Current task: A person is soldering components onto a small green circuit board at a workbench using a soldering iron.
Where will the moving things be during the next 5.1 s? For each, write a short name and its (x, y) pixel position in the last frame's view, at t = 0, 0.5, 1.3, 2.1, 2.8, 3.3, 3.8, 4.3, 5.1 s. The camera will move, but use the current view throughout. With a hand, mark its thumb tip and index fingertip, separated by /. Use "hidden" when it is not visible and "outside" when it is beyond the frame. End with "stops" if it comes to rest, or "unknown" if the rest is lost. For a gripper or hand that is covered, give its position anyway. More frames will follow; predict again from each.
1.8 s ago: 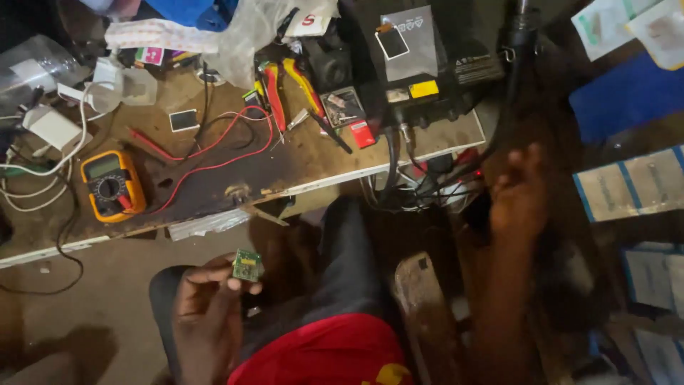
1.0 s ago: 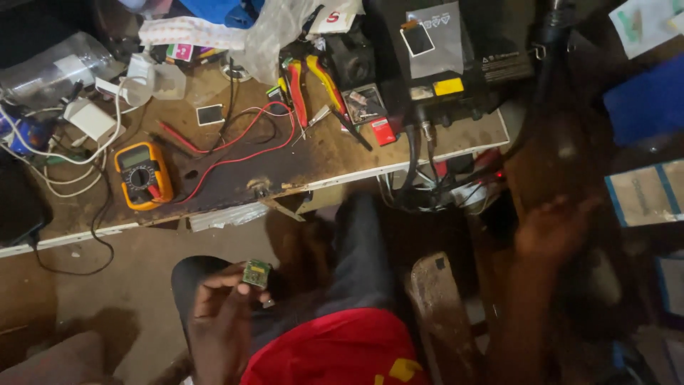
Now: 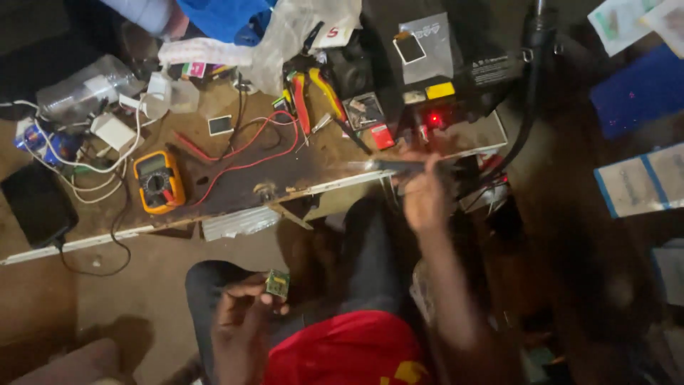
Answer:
small green circuit board: (278, 283) (248, 297) hidden (246, 150) stops
black-handled soldering iron: (393, 166) (307, 143) (310, 144) (309, 152) (306, 161) (303, 160) (302, 166) (297, 164) (295, 163)
left hand: (265, 296)/(262, 296) (238, 306)/(233, 304) (234, 148)/(234, 147) (237, 151)/(239, 143) (251, 163)/(243, 155) (248, 165)/(245, 160) (239, 163)/(235, 168) (241, 164)/(239, 164) (237, 161)/(238, 162)
right hand: (434, 158)/(411, 156) (344, 150)/(327, 140) (337, 144)/(327, 136) (321, 149)/(318, 145) (317, 160)/(314, 154) (316, 160)/(314, 154) (310, 163)/(309, 157) (305, 164)/(304, 156) (302, 167)/(302, 156)

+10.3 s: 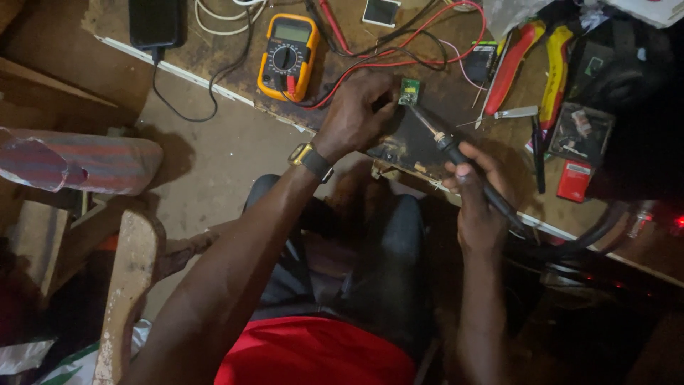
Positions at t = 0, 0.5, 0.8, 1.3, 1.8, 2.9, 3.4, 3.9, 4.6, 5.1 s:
left hand: (390, 100)/(386, 106) (398, 105)/(398, 100) (398, 107)/(398, 101) (401, 106)/(395, 101) (401, 107)/(398, 100) (399, 104)/(400, 96) (401, 104)/(397, 100) stops

